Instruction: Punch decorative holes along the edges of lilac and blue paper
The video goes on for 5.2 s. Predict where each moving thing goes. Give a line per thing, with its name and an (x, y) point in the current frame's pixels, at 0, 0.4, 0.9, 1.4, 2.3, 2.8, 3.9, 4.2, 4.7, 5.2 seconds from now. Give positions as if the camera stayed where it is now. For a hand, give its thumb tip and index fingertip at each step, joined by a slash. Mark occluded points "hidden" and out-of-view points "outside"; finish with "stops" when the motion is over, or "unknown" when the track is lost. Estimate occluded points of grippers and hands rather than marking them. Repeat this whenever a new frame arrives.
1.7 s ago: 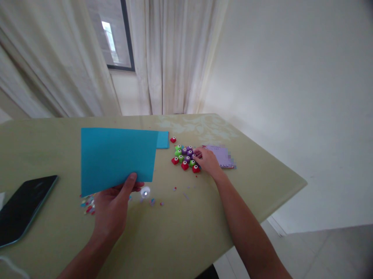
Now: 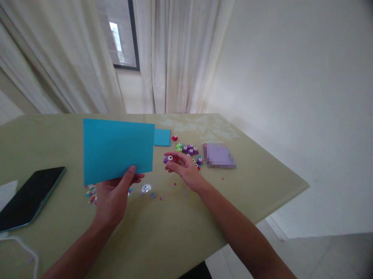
blue paper sheet: (118, 150) (122, 157) (125, 160) (126, 160) (127, 162) (128, 164) (127, 162) (128, 165) stops
purple one-eyed paper punch: (168, 160) (160, 166) (156, 170) (160, 169) (161, 167) (161, 168) (159, 170) (157, 171) stops
left hand: (135, 166)/(135, 171) (137, 166)/(137, 171) (140, 166)/(140, 168) (139, 166)/(141, 167) (142, 167)/(143, 170) (140, 167)/(140, 170) (140, 168)/(141, 172) (140, 168)/(142, 171) (143, 169)/(142, 174) (145, 171)/(143, 175)
right hand: (166, 162)/(166, 155) (159, 168)/(158, 161) (154, 174)/(156, 168) (158, 168)/(158, 165) (159, 169)/(161, 164) (159, 169)/(160, 166) (157, 174)/(160, 166) (154, 178)/(158, 168) (152, 180)/(155, 174) (154, 176)/(156, 174)

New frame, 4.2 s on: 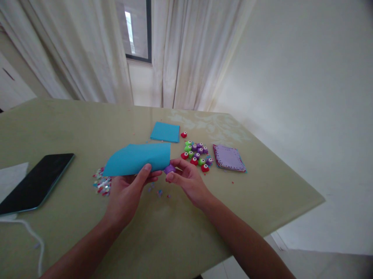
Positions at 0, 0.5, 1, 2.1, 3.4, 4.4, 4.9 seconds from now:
purple one-eyed paper punch: (169, 169) (168, 171) (169, 170) (170, 171) (170, 172) (171, 173) (178, 168)
left hand: (152, 164)/(152, 166) (154, 165)/(152, 170) (156, 167)/(154, 171) (160, 169)/(156, 169) (160, 168)/(157, 169) (153, 165)/(151, 170) (163, 170)/(155, 172)
right hand: (166, 176)/(169, 166) (164, 178)/(165, 171) (167, 174)/(166, 172) (164, 174)/(168, 176) (164, 175)/(170, 178) (165, 180)/(168, 172) (177, 159)/(171, 164)

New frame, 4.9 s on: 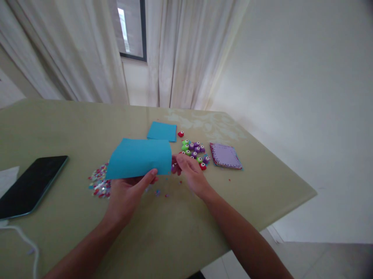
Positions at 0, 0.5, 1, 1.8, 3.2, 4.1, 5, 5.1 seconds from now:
blue paper sheet: (140, 158) (157, 160) (147, 149) (149, 151) (139, 159) (140, 159) stops
purple one-eyed paper punch: (206, 160) (206, 159) (206, 159) (175, 164) (166, 178) (166, 175) stops
left hand: (160, 170)/(153, 172) (156, 169)/(148, 173) (148, 164)/(143, 176) (156, 170)/(152, 176) (159, 173)/(157, 176) (161, 171)/(158, 170) (162, 171)/(160, 170) (161, 170)/(160, 171)
right hand: (174, 158)/(168, 164) (180, 160)/(179, 160) (208, 163)/(203, 158) (169, 171)/(173, 163) (157, 195)/(166, 177) (159, 185)/(167, 178) (159, 181)/(170, 180) (159, 180)/(171, 179)

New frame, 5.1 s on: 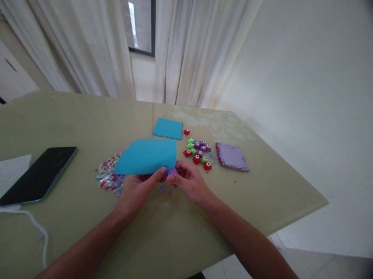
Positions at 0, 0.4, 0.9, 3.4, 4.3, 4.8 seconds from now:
blue paper sheet: (148, 157) (148, 158) (143, 157) hidden (137, 150) hidden
purple one-eyed paper punch: (172, 172) (173, 173) (171, 173) hidden (154, 169) (154, 169)
red one-eyed paper punch: (187, 153) (187, 153) (187, 153) (186, 153) (169, 158) (168, 159)
left hand: (167, 168)/(166, 168) (167, 168)/(165, 168) (161, 163)/(158, 169) unknown
right hand: (165, 177)/(176, 177) (164, 178)/(175, 177) (165, 184)/(170, 173) (185, 154)/(181, 150) (170, 160)/(171, 153) (167, 166)/(166, 155)

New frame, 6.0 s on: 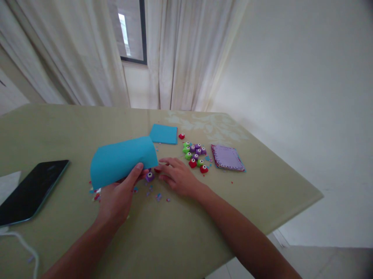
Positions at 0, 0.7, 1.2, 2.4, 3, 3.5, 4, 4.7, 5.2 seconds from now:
blue paper sheet: (124, 160) (124, 161) (124, 165) (126, 163) (127, 163) (132, 165) (130, 163) (133, 165) (135, 165)
green one-eyed paper punch: (188, 156) (184, 148) (163, 166) (162, 167) (162, 165) (163, 168) stops
left hand: (142, 164)/(142, 171) (143, 167)/(145, 176) (142, 167)/(146, 175) (144, 167)/(148, 174) (146, 168)/(148, 179) (150, 167)/(150, 176) (148, 167)/(148, 174) (150, 167)/(149, 172) (151, 168)/(150, 173)
right hand: (160, 175)/(155, 166) (179, 153)/(183, 149) (157, 175)/(160, 161) (156, 175)/(164, 165) (159, 171)/(161, 164) (156, 173)/(159, 171) (155, 175)/(158, 174) (155, 176)/(158, 175) (155, 174)/(164, 177)

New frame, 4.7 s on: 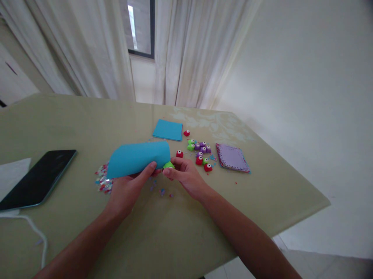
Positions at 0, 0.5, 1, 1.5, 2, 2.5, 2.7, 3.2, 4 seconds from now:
blue paper sheet: (139, 159) (141, 159) (134, 152) (148, 157) (162, 154) (148, 145) (149, 145) (143, 142) (139, 140)
green one-eyed paper punch: (168, 166) (170, 166) (178, 167) (177, 168) (177, 168) (177, 168) (177, 168) (177, 168) hidden
purple one-eyed paper punch: (203, 150) (203, 150) (203, 150) (203, 150) (203, 150) (203, 150) (203, 150) (195, 147) (176, 160)
left hand: (156, 162)/(154, 167) (157, 164)/(155, 168) (150, 159)/(149, 167) (153, 162)/(151, 162) (159, 166)/(151, 174) (154, 162)/(149, 173) stops
right hand: (161, 172)/(164, 171) (161, 170)/(169, 173) (169, 175)/(173, 168) (177, 154)/(174, 159) (183, 155)/(185, 156) (205, 153)/(200, 149) (205, 154)/(203, 151) (190, 150)/(196, 145) (167, 170)/(174, 158)

